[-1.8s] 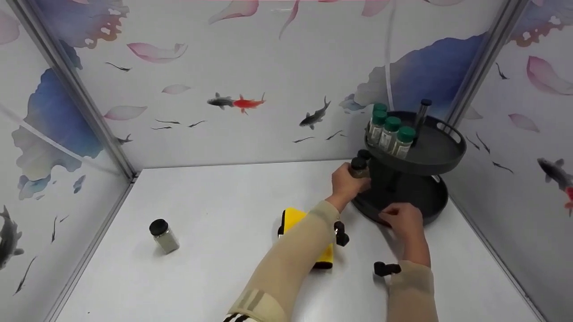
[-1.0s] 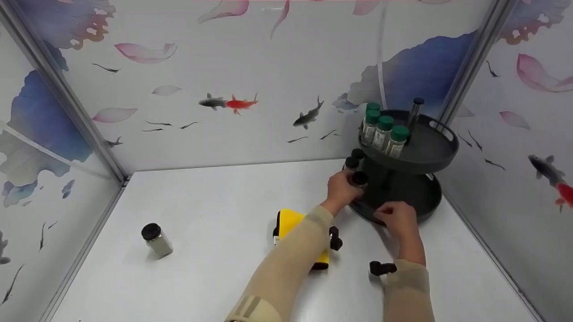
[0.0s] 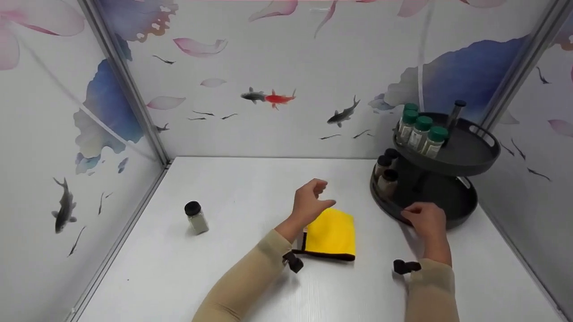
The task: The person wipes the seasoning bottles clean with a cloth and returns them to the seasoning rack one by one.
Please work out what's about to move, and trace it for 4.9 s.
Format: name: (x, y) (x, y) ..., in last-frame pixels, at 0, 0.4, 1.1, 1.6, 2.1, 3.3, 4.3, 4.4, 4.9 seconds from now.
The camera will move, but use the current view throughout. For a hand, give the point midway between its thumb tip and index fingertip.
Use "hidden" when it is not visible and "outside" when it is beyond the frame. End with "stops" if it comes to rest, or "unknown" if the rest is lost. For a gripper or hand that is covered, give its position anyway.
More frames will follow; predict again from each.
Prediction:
black-capped bottle of pale seasoning: (196, 217) (196, 217) (196, 218) (197, 218) (199, 215) (216, 210) (294, 204) (297, 206) (296, 211)
yellow cloth with black trim: (329, 233) (329, 233) (329, 233) (327, 233) (328, 224) (325, 211) (319, 212) (318, 212) (308, 213)
left hand: (336, 193) (292, 207) (225, 191) (206, 201) (207, 212) (224, 210) (303, 209) (305, 210) (304, 215)
right hand: (405, 213) (404, 209) (361, 210) (352, 219) (343, 204) (343, 191) (331, 197) (330, 199) (319, 205)

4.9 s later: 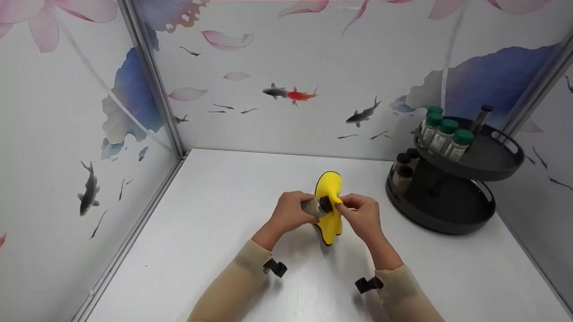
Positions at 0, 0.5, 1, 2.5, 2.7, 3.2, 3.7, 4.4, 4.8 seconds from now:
black-capped bottle of pale seasoning: (316, 207) (317, 209) (319, 209) (321, 212) (322, 208) (318, 204) (316, 203) (318, 200) (311, 193)
yellow cloth with black trim: (329, 209) (327, 209) (325, 206) (329, 216) (322, 214) (337, 203) (340, 203) (333, 205) (326, 207)
left hand: (323, 211) (321, 216) (323, 214) (325, 218) (329, 214) (327, 203) (326, 204) (327, 199) (321, 191)
right hand: (339, 202) (335, 207) (337, 205) (339, 203) (342, 199) (337, 200) (334, 204) (334, 202) (327, 207)

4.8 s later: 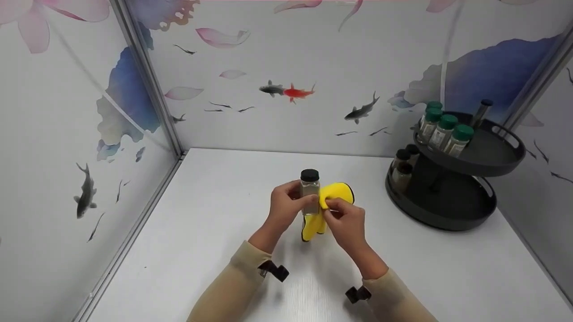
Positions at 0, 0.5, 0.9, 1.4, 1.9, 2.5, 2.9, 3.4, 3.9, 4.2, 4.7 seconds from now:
black-capped bottle of pale seasoning: (310, 191) (307, 188) (319, 200) (322, 202) (316, 197) (306, 187) (315, 192) (306, 186) (315, 194) (321, 200) (320, 205)
yellow cloth with black trim: (325, 206) (318, 215) (324, 225) (340, 197) (338, 199) (325, 209) (296, 244) (326, 208) (328, 217) (336, 209) (332, 209)
left hand: (319, 190) (316, 187) (328, 197) (333, 201) (326, 194) (315, 185) (321, 189) (314, 184) (324, 192) (330, 199) (330, 204)
right hand: (326, 206) (325, 207) (335, 201) (340, 196) (332, 202) (324, 211) (312, 220) (326, 205) (333, 202) (340, 197) (339, 197)

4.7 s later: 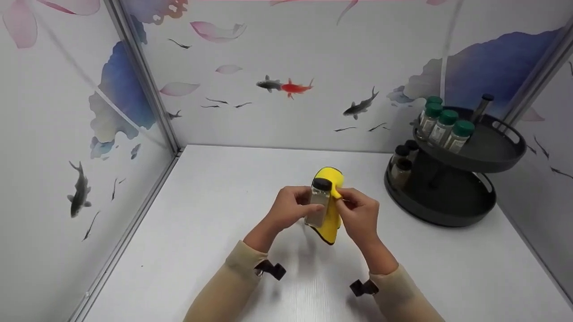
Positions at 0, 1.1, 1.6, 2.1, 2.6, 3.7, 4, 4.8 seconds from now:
black-capped bottle of pale seasoning: (318, 202) (313, 194) (306, 186) (306, 185) (319, 199) (306, 186) (314, 195) (318, 202)
yellow cloth with black trim: (330, 207) (324, 214) (313, 224) (319, 219) (337, 199) (320, 216) (325, 218) (340, 199)
left hand: (328, 201) (322, 190) (313, 183) (315, 183) (328, 196) (314, 183) (324, 192) (329, 200)
right hand: (338, 194) (330, 200) (326, 204) (326, 204) (337, 195) (328, 205) (333, 199) (335, 197)

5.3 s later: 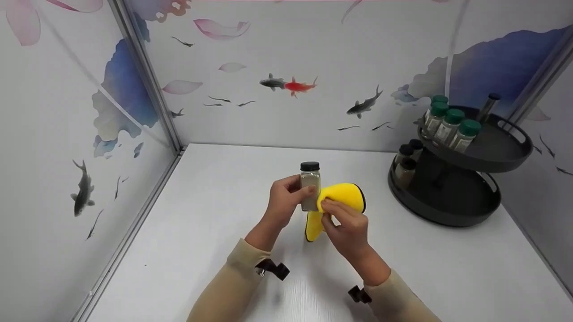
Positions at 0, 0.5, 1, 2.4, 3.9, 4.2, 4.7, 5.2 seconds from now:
black-capped bottle of pale seasoning: (310, 186) (312, 186) (316, 189) (305, 193) (304, 200) (304, 202) (304, 204) (307, 206)
yellow cloth with black trim: (332, 205) (301, 239) (336, 217) (346, 221) (366, 206) (368, 205) (367, 206) (361, 203)
left hand: (318, 183) (318, 181) (325, 186) (312, 191) (315, 198) (313, 197) (308, 201) (315, 204)
right hand: (326, 208) (316, 218) (337, 199) (358, 197) (386, 182) (387, 182) (386, 181) (379, 182)

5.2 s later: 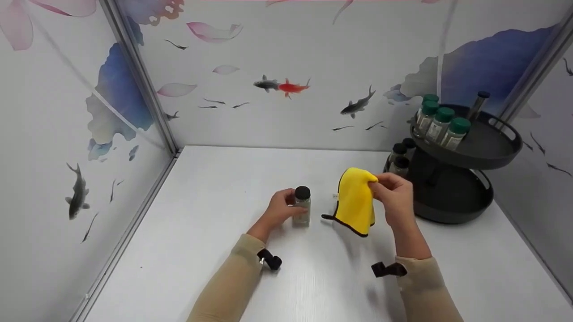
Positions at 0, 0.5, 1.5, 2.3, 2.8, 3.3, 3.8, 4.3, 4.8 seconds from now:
black-capped bottle of pale seasoning: (302, 206) (315, 202) (319, 203) (297, 184) (309, 194) (317, 200) (298, 184) (318, 201) (317, 201)
yellow cloth with black trim: (355, 202) (332, 212) (329, 213) (311, 217) (319, 226) (331, 202) (314, 212) (326, 224) (331, 205)
left hand: (310, 204) (324, 199) (328, 200) (304, 178) (316, 190) (326, 195) (305, 180) (327, 197) (327, 197)
right hand: (372, 181) (339, 191) (334, 193) (317, 206) (326, 199) (331, 196) (320, 205) (334, 194) (332, 197)

